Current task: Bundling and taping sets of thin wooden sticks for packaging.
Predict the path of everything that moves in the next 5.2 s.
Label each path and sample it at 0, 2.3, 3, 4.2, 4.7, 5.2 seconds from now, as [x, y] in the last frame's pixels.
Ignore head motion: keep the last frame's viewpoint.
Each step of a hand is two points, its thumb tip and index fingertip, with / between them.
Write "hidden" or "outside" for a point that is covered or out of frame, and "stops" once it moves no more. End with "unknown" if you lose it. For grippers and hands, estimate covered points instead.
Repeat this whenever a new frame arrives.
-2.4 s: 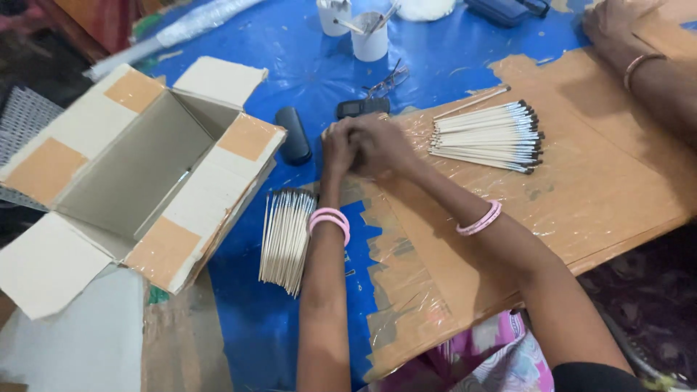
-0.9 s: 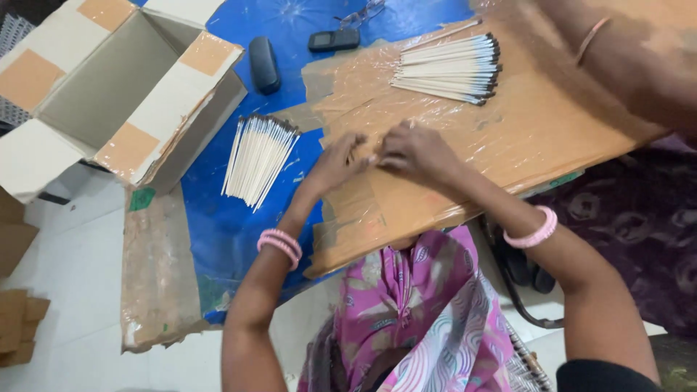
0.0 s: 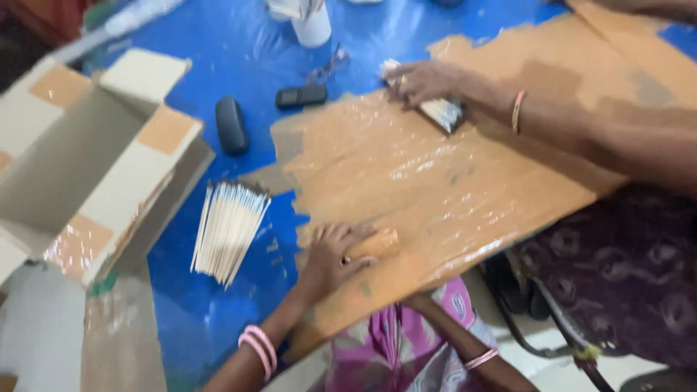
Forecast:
small roll of brown packing tape: [371, 245] [328, 121] [329, 124] [316, 127] stops
left hand: [374, 260]/[371, 227] [332, 129]/[321, 111] [333, 132]/[322, 116] unknown

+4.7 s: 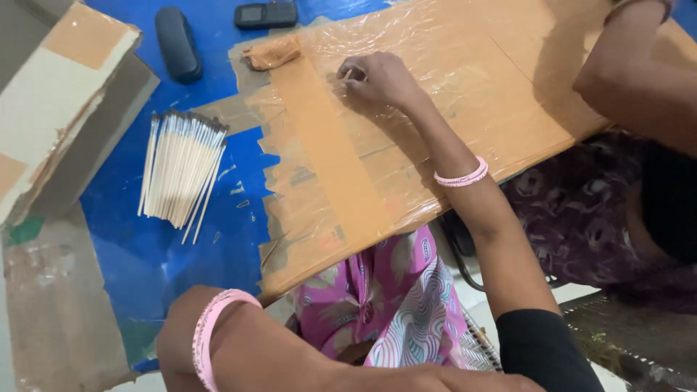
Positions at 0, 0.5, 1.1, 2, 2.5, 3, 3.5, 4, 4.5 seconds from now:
small roll of brown packing tape: [272, 52] [272, 52] [272, 52] [272, 52] [284, 27] [277, 17] [305, 29] [281, 23] [297, 34]
bundle of thin black-tipped wooden sticks: [181, 170] [181, 170] [190, 154] [316, 101] [337, 86] [287, 2] [484, 205] [294, 10] [479, 207]
left hand: outside outside/[485, 304] [209, 183]/[158, 146] [314, 102]/[325, 118] [284, 20]/[280, 5] [294, 23]/[283, 9] [306, 46]/[297, 21] [289, 35]/[282, 16] [294, 50]/[284, 26]
right hand: [347, 79]/[343, 70] [354, 78]/[349, 68] [343, 83]/[337, 70] [309, 96]/[293, 80] [309, 59]/[315, 44] outside [458, 214]/[465, 207] outside [424, 234]/[418, 205]

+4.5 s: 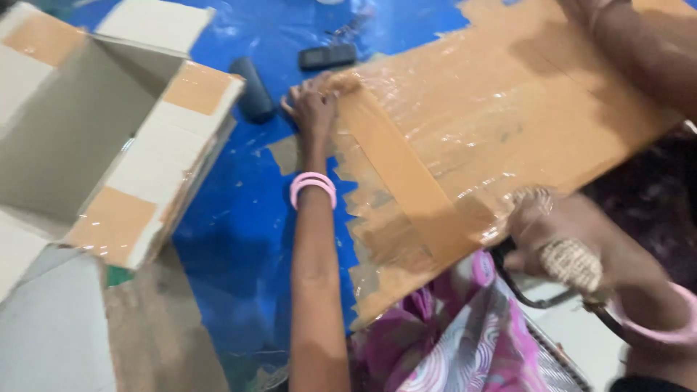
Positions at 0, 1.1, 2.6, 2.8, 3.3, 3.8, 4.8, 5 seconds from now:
small roll of brown packing tape: [339, 83] [331, 81] [316, 83] [329, 74] [331, 73] [335, 85] [335, 80] [335, 74]
bundle of thin black-tipped wooden sticks: [553, 234] [450, 218] [342, 90] [402, 205] [475, 157] [460, 217] [496, 254] [473, 208]
left hand: [335, 97]/[327, 77] [329, 94]/[316, 74] [321, 87]/[315, 71] [328, 91]/[318, 70] stops
right hand: [505, 264]/[491, 236] [443, 215]/[444, 203] [320, 74]/[325, 65] [389, 193]/[386, 188] [437, 191]/[442, 174] [444, 222]/[442, 205] [483, 267]/[494, 259] [456, 209]/[461, 199]

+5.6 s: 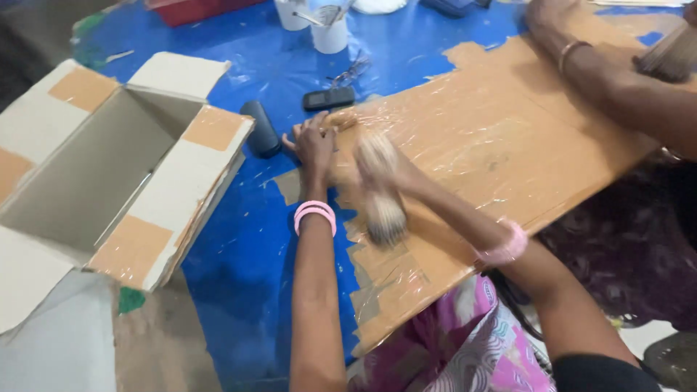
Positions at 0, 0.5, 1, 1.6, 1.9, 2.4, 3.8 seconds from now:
small roll of brown packing tape: [339, 120] [335, 119] [333, 126] [331, 120] [360, 130] [383, 189] [319, 201]
bundle of thin black-tipped wooden sticks: [380, 191] [464, 202] [465, 214] [443, 113] [444, 120] stops
left hand: [334, 130]/[325, 113] [332, 132]/[321, 114] [330, 134]/[319, 116] [326, 119]/[319, 110] [358, 140]/[347, 132] [379, 193]/[369, 181] [339, 214]/[308, 188]
right hand: [369, 182]/[365, 168] [448, 229]/[454, 214] [451, 216]/[461, 205] [402, 127]/[408, 95] [393, 139]/[386, 111] [401, 191]/[398, 177] unknown

